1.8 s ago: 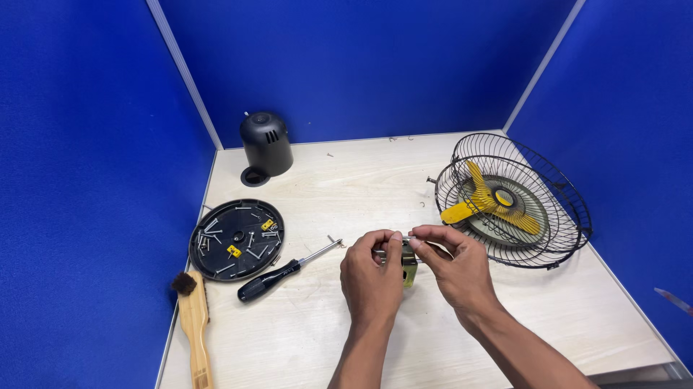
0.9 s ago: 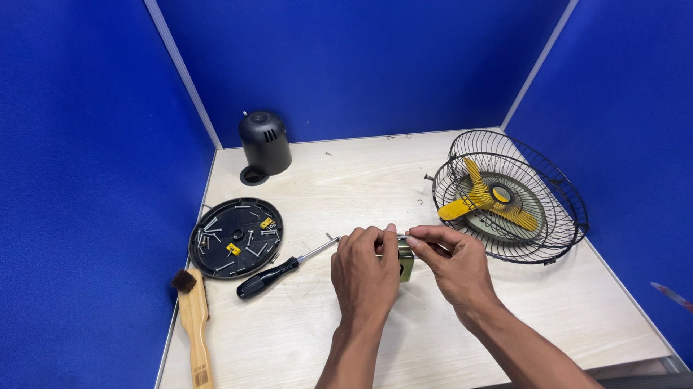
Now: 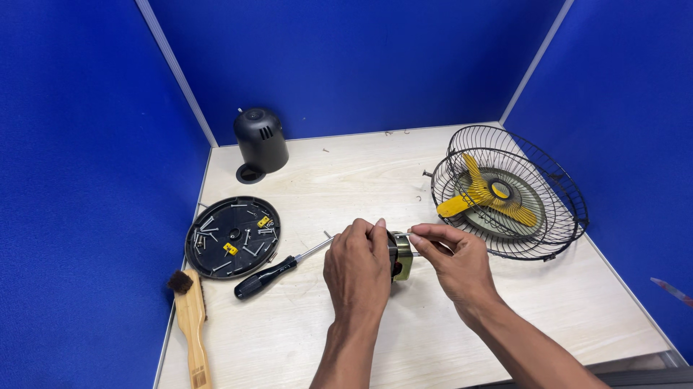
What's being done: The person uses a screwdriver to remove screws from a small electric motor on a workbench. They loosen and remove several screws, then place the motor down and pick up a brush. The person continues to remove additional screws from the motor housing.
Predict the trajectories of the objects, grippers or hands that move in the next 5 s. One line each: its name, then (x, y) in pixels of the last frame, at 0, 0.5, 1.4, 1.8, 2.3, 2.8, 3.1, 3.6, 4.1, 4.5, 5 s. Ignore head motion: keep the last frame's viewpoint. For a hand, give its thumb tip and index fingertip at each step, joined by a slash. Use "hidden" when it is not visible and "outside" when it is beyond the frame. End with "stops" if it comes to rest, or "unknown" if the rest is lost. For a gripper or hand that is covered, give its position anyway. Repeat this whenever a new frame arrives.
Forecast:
long silver screw: (405, 234) (408, 249) (396, 245) (393, 247) (394, 248) (396, 249) (396, 248) (393, 247) stops
left hand: (383, 223)/(380, 246) (380, 239)/(376, 250) (374, 246)/(373, 240) (378, 251)/(375, 243) stops
right hand: (413, 240)/(410, 233) (417, 251)/(417, 245) (407, 248)/(407, 243) (404, 250)/(408, 245) (405, 253)/(409, 249) (405, 251)/(411, 245) (405, 251)/(410, 246) (405, 255)/(411, 258) (396, 253)/(398, 253) stops

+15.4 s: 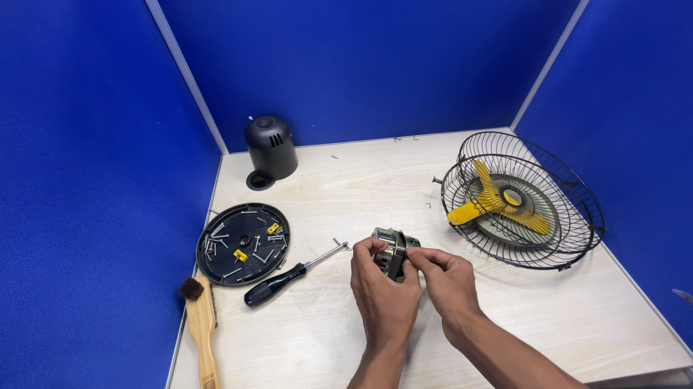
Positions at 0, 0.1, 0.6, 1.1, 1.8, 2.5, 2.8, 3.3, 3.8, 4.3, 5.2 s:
black-handled screwdriver: (290, 274) (290, 274) (290, 274) (290, 274) (290, 274) (290, 286) (294, 292) (319, 191) (396, 180) (439, 183) (491, 250)
left hand: (409, 260)/(382, 247) (413, 264)/(384, 249) (411, 261)/(388, 245) (413, 261)/(391, 248) (409, 252)/(382, 243) (406, 253)/(384, 241) (405, 253)/(386, 241) (389, 249)/(373, 235) (410, 256)/(392, 246) (409, 255)/(393, 246) (409, 249)/(393, 243)
right hand: (413, 253)/(405, 255) (414, 250)/(406, 260) (424, 252)/(412, 259) (426, 236)/(424, 238) (311, 271)/(302, 259) (285, 310)/(260, 287) (284, 311)/(273, 295) (305, 206)/(315, 184) (400, 177)/(439, 141) (451, 180)/(496, 151) (509, 250)/(554, 248)

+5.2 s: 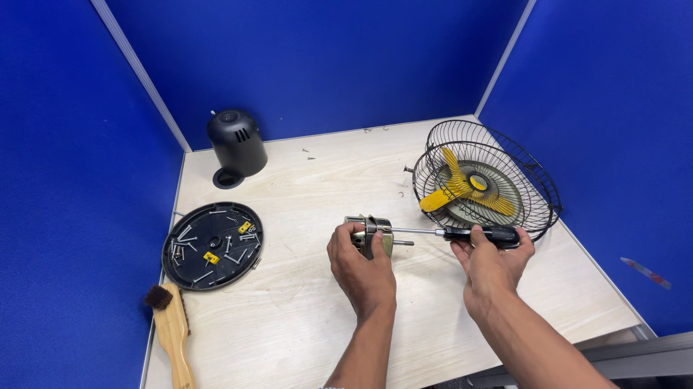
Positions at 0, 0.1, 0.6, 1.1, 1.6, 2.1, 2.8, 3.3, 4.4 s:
right hand: (474, 231)/(515, 227) (475, 232)/(515, 230) (475, 233)/(517, 229) (478, 234)/(523, 231) (474, 238)/(515, 238) (471, 236)/(509, 236) (473, 241)/(512, 243) (469, 242)/(509, 244) (478, 234)/(527, 228)

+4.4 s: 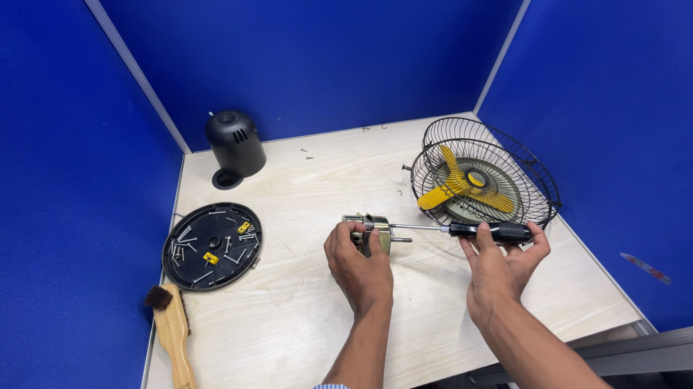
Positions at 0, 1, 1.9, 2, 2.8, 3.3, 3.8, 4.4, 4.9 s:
black-handled screwdriver: (465, 229) (429, 250) (411, 257) stops
long silver screw: hidden hidden hidden hidden hidden (480, 245) (471, 246) (439, 218) (421, 214)
right hand: (478, 231)/(527, 224) (438, 255)/(468, 256) (451, 263)/(454, 253) (452, 265)/(452, 255) (483, 263)/(492, 250) (470, 246)/(480, 234) (471, 251)/(469, 247) (435, 222)/(434, 215) (420, 219)/(415, 211)

